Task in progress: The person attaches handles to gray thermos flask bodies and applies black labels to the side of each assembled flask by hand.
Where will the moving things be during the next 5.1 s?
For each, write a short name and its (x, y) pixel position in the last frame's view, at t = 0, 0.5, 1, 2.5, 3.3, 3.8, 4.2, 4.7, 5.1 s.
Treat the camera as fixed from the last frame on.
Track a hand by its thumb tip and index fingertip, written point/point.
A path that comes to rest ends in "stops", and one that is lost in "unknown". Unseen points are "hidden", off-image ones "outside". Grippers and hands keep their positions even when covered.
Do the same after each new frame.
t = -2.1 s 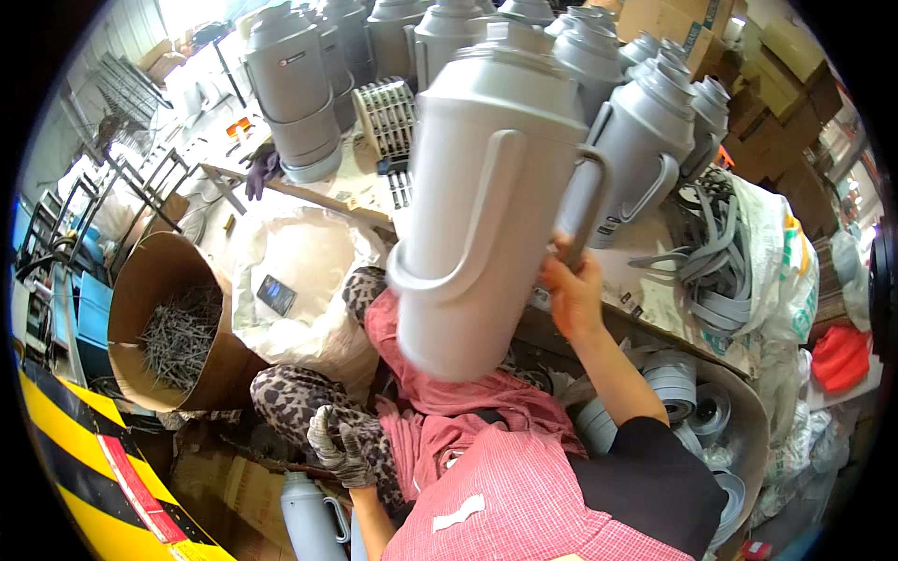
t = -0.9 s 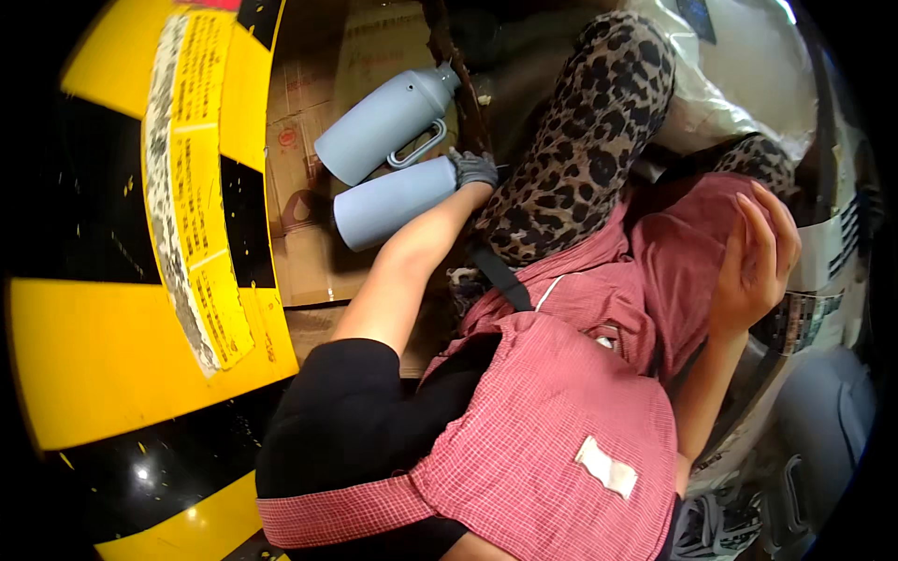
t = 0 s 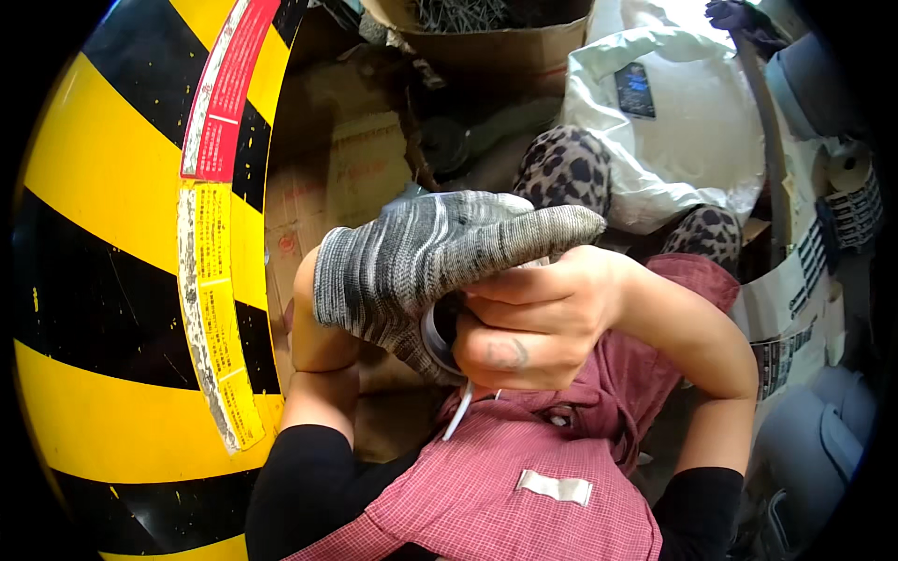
gray thermos flask body: (460, 302) outside (580, 107) (656, 363) (649, 429) (685, 457) (694, 439) (709, 392) (671, 313)
left hand: (489, 313)/(546, 209) outside (497, 173)/(456, 88) (647, 484)/(727, 458) (630, 456)/(667, 373) (646, 437)/(684, 362) (623, 418)/(634, 407) (624, 127)/(630, 107) (685, 113)/(677, 114)
right hand: (477, 358)/(478, 331) (686, 54)/(680, 31) (703, 144)/(705, 144) (680, 453)/(703, 431) (661, 445)/(676, 425) (650, 428)/(661, 418) (635, 468)/(639, 454) (803, 317)/(814, 314) (810, 319)/(814, 316)

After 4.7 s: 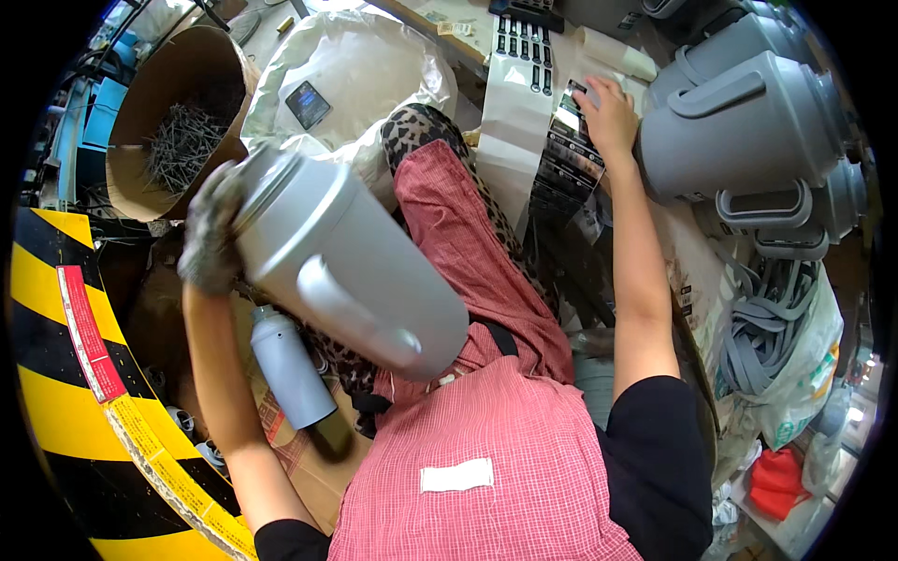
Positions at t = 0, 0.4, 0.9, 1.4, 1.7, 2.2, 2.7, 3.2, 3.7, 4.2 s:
gray thermos flask body: (348, 264) (383, 236) (376, 243) (382, 247) (384, 241) (383, 230) (360, 252) (388, 235) (368, 241) (362, 241)
black barcode label: (578, 93) (585, 88) (520, 240) (438, 311) (442, 309) (444, 313) hidden hidden hidden hidden
narrow black brand label: hidden hidden hidden hidden hidden (545, 72) (544, 75) (542, 75) (407, 213) (357, 179)
left hand: (228, 192)/(241, 167) (310, 108)/(320, 108) (428, 362)/(378, 299) (443, 333)/(412, 299) (444, 349)/(454, 330) (297, 130)/(304, 113) (266, 168)/(274, 148) (327, 98)/(326, 89) (306, 251)/(320, 224) (342, 193)/(344, 199)
right hand: (576, 94)/(586, 79) (585, 87)/(589, 81) (540, 232)/(529, 205) (441, 296)/(449, 269) (486, 271)/(495, 256) (542, 71)/(540, 59) (541, 70)/(540, 63) (541, 66)/(541, 62) (418, 186)/(421, 176) (371, 170)/(377, 165)

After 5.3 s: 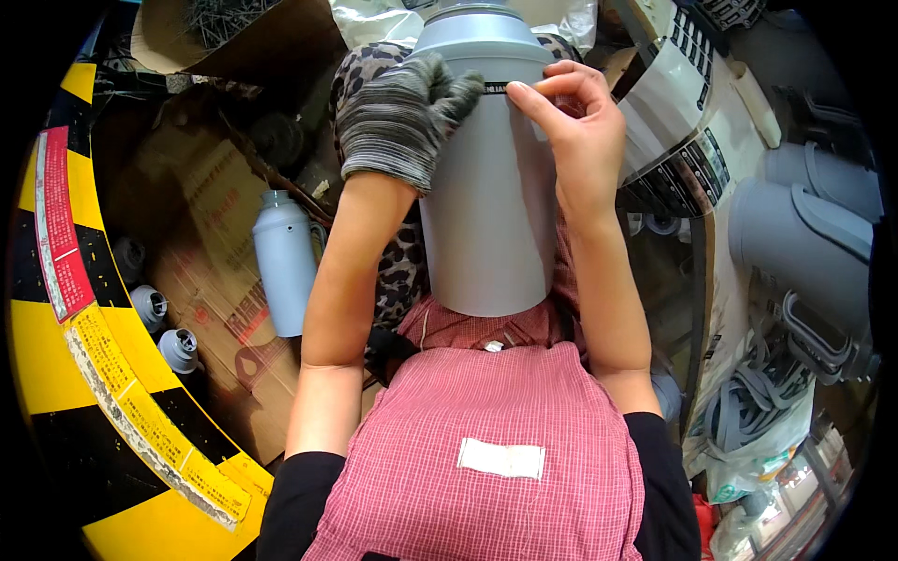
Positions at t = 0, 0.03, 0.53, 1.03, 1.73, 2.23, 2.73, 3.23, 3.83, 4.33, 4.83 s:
gray thermos flask body: (485, 168) (487, 169) (463, 157) (427, 150) (485, 58) (423, 75) (573, 261) (478, 283) (500, 270) (549, 396) (516, 410)
narrow black brand label: (494, 87) (490, 88) (431, 59) (359, 96) (305, 142) (279, 168) (390, 311) hidden hidden hidden hidden
round gray base cap: hidden hidden hidden (639, 411) (621, 380) (588, 324) (730, 379) (598, 335) (607, 307) (671, 305) hidden
gray U-shaped carry handle: hidden hidden hidden hidden hidden hidden hidden hidden (826, 364) hidden (741, 90)
left hand: (467, 84)/(423, 91) (461, 82)/(414, 88) (408, 8)/outside outside (354, 22)/outside (275, 124)/(267, 104) (385, 171)/(375, 142) (155, 338)/(100, 205) (177, 471)/(159, 167) (465, 492)/(388, 528) (502, 443)/(446, 439)
right hand: (518, 93)/(532, 82) (523, 92)/(536, 75) (662, 219)/(666, 185) (630, 422)/(645, 416) (645, 390)/(647, 379) (584, 372)/(613, 336) (674, 451)/(726, 435) (744, 362)/(742, 340) (809, 408)/(815, 406) (812, 461)/(804, 489) (729, 277)/(780, 201)

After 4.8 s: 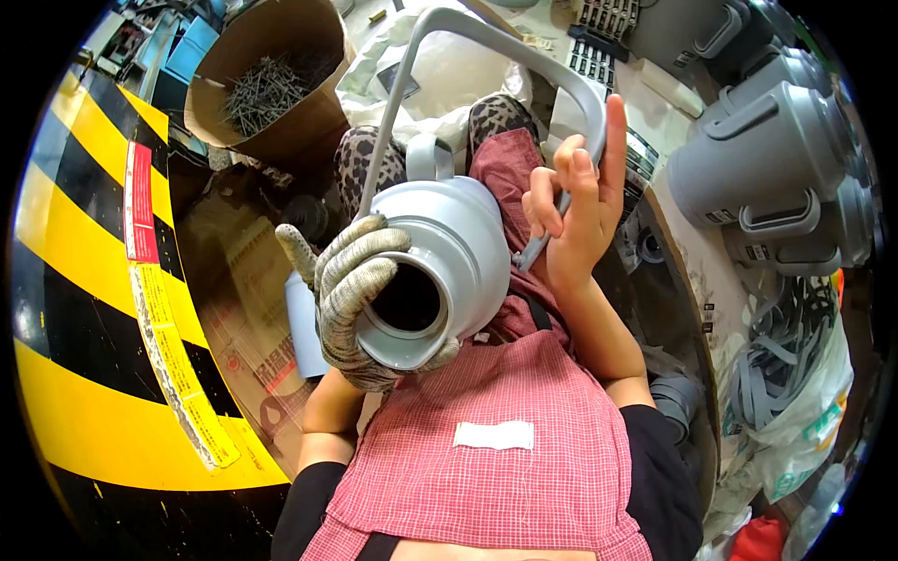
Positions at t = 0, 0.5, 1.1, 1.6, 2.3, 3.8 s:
gray thermos flask body: (435, 266) (432, 287) (441, 294) (453, 292) (536, 53) hidden
gray U-shaped carry handle: (508, 45) (440, 111) (401, 129) (428, 129) (496, 125) hidden
left hand: (449, 336)/(374, 257) (316, 221)/(324, 197) (387, 266)/(391, 232) (388, 233)/(400, 198) (336, 188)/(336, 168) (331, 248)/(331, 241)
right hand: (579, 149)/(608, 91) (523, 170)/(527, 113) (537, 203)/(547, 126) (558, 196)/(560, 134) (627, 86)/(615, 75) (643, 25)/(667, 27)

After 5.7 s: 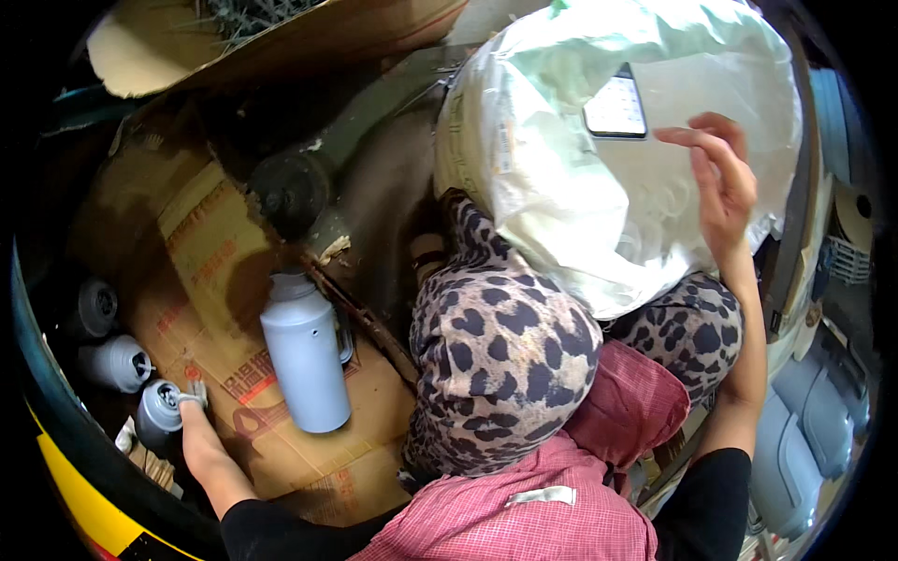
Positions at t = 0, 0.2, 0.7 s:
right hand: (692, 146)/(678, 134) (663, 128)/(647, 117) (636, 125)/(617, 103)

